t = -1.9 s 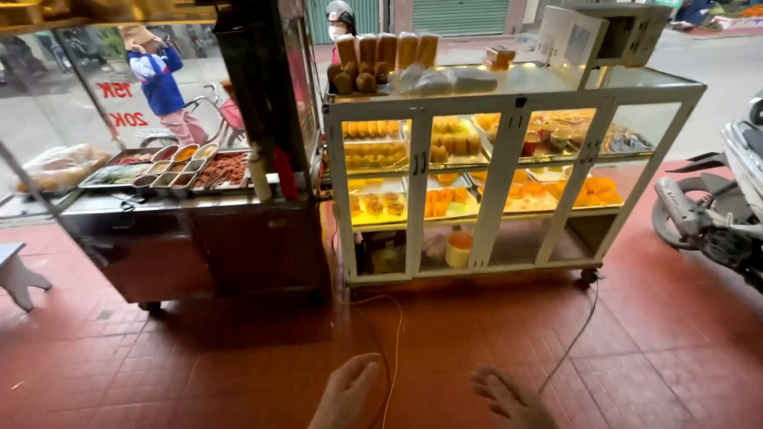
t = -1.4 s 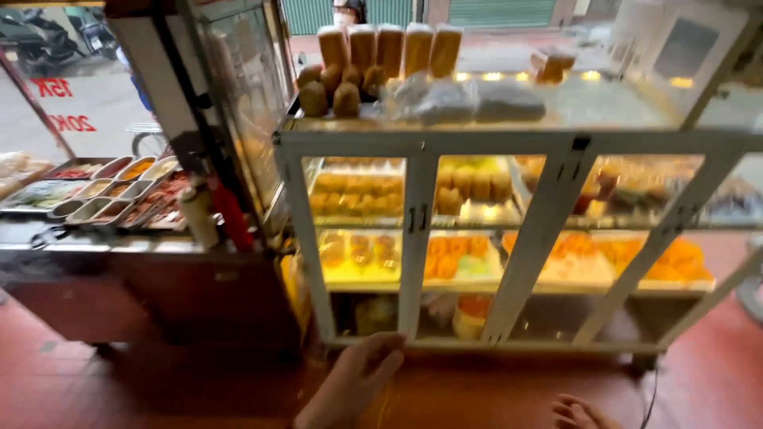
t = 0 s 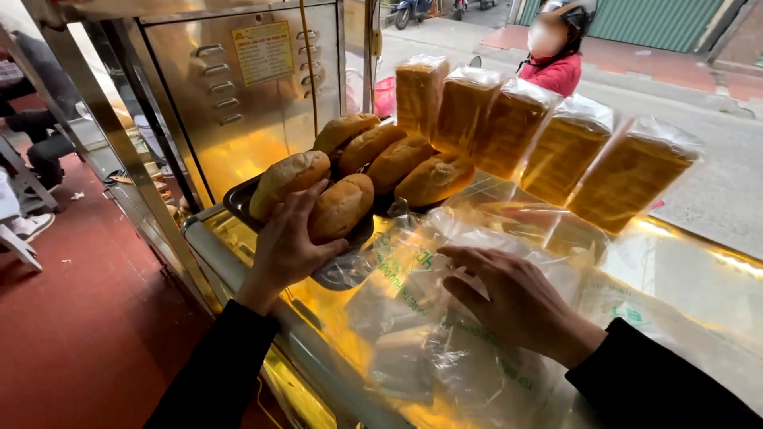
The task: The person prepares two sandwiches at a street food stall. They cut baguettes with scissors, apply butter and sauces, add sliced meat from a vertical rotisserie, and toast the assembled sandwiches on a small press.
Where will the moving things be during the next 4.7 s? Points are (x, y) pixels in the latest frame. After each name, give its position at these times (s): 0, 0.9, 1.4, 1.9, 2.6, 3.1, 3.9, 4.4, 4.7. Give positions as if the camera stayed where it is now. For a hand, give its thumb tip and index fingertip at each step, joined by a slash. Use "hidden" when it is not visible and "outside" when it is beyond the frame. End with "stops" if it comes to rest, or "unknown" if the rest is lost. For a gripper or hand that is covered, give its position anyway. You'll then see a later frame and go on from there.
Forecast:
filled baguette sandwich: (341, 206) (343, 207) (343, 187) (472, 223) (500, 225) (499, 220) (498, 233) stops
left hand: (347, 246)/(325, 179) (346, 229)/(325, 184) (326, 213)/(310, 171) (445, 163)/(460, 167) (501, 223)/(484, 164) (500, 219)/(474, 166) (484, 214)/(471, 175) stops
right hand: (447, 283)/(436, 249) (486, 242)/(482, 226) (498, 225)/(540, 171) (494, 233)/(504, 189) (498, 220)/(497, 202) (510, 200)/(489, 210) (517, 220)/(487, 215) stops

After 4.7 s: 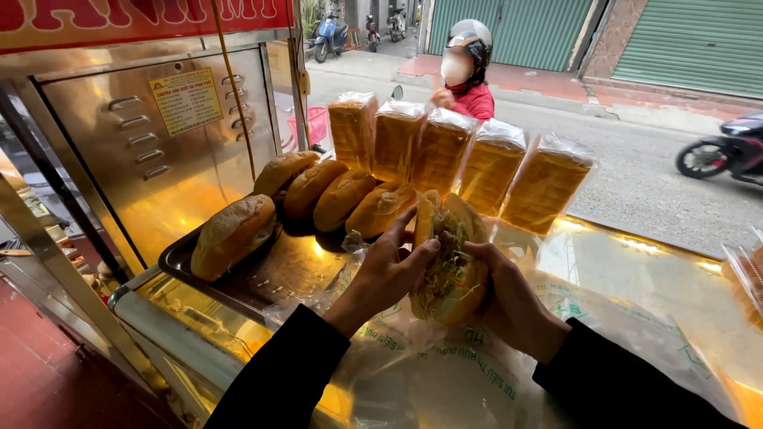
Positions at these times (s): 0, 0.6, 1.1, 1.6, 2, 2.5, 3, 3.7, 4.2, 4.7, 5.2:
filled baguette sandwich: (448, 256) (446, 257) (387, 216) (292, 243) (117, 328) hidden hidden hidden hidden hidden hidden
left hand: (434, 240)/(415, 203) (447, 245)/(419, 203) (392, 266)/(352, 181) (306, 261)/(271, 220) (115, 381)/(64, 328) outside outside outside outside/(1, 202) (29, 195)/(39, 204) (12, 204)/(28, 208)
right hand: (465, 243)/(437, 237) (456, 222)/(442, 250) (445, 273)/(434, 207) (422, 317)/(405, 256) (375, 307)/(370, 319) outside outside outside outside outside outside

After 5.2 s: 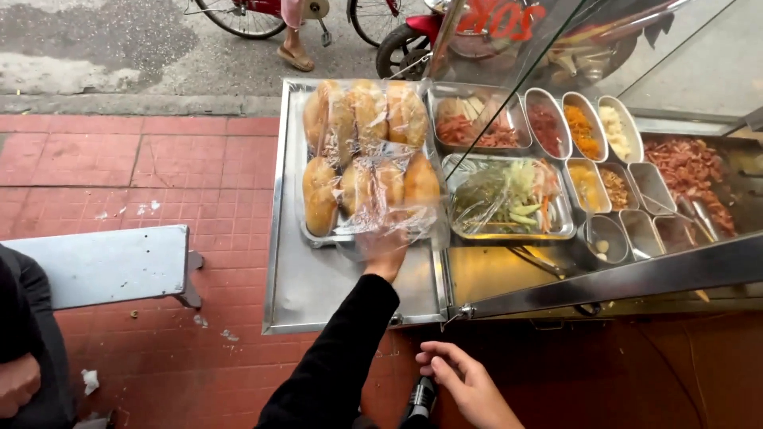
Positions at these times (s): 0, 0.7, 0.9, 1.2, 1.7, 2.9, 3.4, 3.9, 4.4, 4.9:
plain golden baguette: (387, 191) (394, 266) (421, 320) (481, 422) outside outside outside outside outside outside
plain golden baguette: (356, 191) (356, 191) (356, 191) (356, 191) (360, 201) (553, 190) (553, 197) stops
clear plastic bread cover: (376, 167) (373, 173) (371, 170) (369, 174) (366, 170) (346, 155) stops
black-handled scissors: (551, 269) (551, 269) (551, 269) (551, 269) (551, 269) (551, 269) (539, 270) (559, 339) outside outside
left hand: (404, 232)/(400, 225) (402, 292)/(370, 264) (401, 350)/(390, 316) (391, 243)/(383, 221) (382, 219)/(358, 210) (548, 212)/(529, 190) (568, 280)/(553, 273) (600, 355)/(566, 344) outside outside
right hand: (434, 358)/(419, 346) (425, 296)/(424, 286) (420, 299)/(420, 286) (489, 428)/(467, 387) outside/(579, 417) outside/(734, 348) outside/(757, 298) outside outside outside

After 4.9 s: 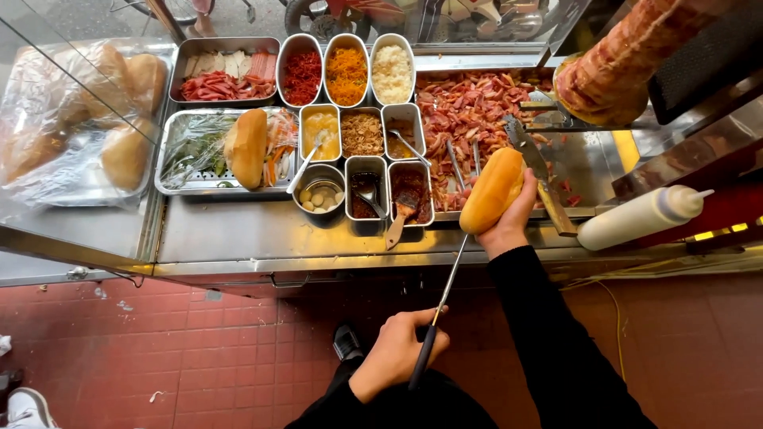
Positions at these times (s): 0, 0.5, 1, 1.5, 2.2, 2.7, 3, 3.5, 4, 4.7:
plain golden baguette: (492, 191) (472, 224) (483, 252) (509, 270) (538, 304) (547, 309) (537, 294) (497, 299) (470, 287) (498, 261)
black-handled scissors: (436, 315) (436, 304) (458, 304) (490, 315) (537, 342) (540, 356) (468, 358) (243, 268) (243, 245) (243, 245)
left hand: (438, 339)/(452, 316) (440, 326)/(443, 317) (455, 328)/(449, 335) (492, 339)/(474, 351) (525, 368)/(512, 377) (545, 374)/(527, 397) (483, 379)/(471, 396) (247, 281)/(236, 261) (357, 273)/(353, 239) (488, 289)/(497, 231)
right hand: (530, 168)/(481, 173) (509, 201)/(457, 204) (522, 238)/(466, 239) (549, 269)/(488, 262) (587, 279)/(543, 266) (582, 285)/(548, 275) (549, 286)/(536, 269) (526, 262)/(495, 264) (491, 270)/(506, 241) (487, 284)/(520, 237)

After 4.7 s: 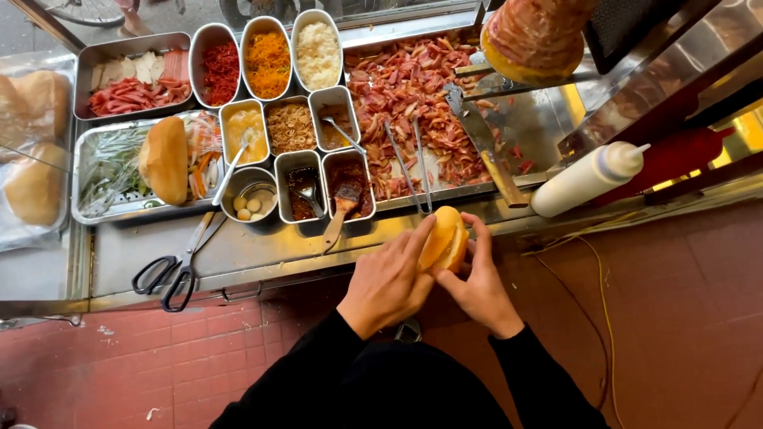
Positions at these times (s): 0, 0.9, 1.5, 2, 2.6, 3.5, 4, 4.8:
plain golden baguette: (441, 243) (429, 217) (380, 153) (324, 126) (303, 113) (301, 122) (310, 129) (313, 122)
long thin metal spoon: (232, 167) (232, 167) (232, 167) (242, 165) (235, 144) (239, 137) (313, 166) (280, 143)
left hand: (431, 275)/(434, 213) (401, 207)/(397, 179) (348, 145)/(345, 128) (237, 182)/(211, 174) (240, 141)/(243, 132) (215, 147)/(226, 137) (317, 197)/(309, 200) (274, 131)/(289, 132)
right hand: (434, 269)/(466, 213) (450, 221)/(454, 181) (403, 136)/(397, 112) (317, 102)/(315, 78) (289, 93)/(294, 74) (287, 99)/(295, 84) (304, 98)/(306, 87) (312, 109)/(318, 78)

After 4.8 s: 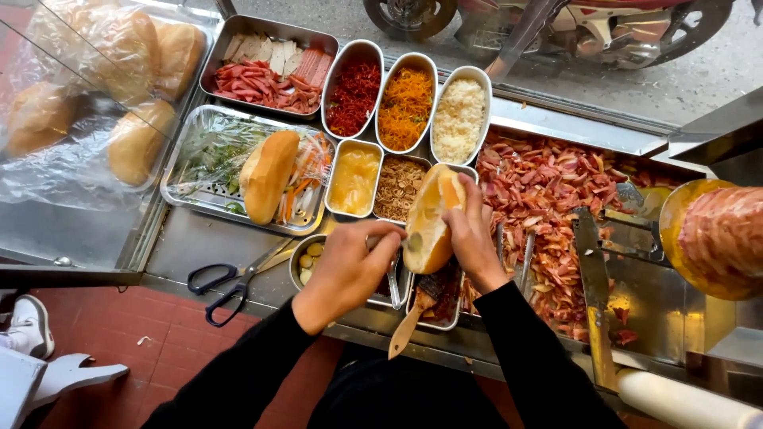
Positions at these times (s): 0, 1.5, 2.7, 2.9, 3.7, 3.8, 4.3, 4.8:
plain golden baguette: (433, 219) (524, 356) (477, 279) (475, 267) (480, 248) (476, 248) (488, 255) (506, 258)
long thin metal spoon: (396, 242) (328, 205) stops
short metal soup spoon: (393, 286) (393, 286) (374, 265) (375, 262) (380, 273) (385, 274) (488, 265) (478, 293)
left hand: (398, 234)/(409, 233) (496, 329)/(501, 300) (376, 290)/(372, 277) (367, 269)/(362, 257) (353, 300)/(355, 287) (356, 300)/(359, 286) (471, 297)/(479, 277) (448, 339)/(457, 317)
right hand: (441, 213)/(457, 172) (567, 360)/(560, 311) (497, 265)/(495, 226) (495, 255)/(495, 219) (500, 242)/(510, 204) (499, 242)/(509, 204) (508, 257)/(529, 222) (531, 262)/(552, 228)

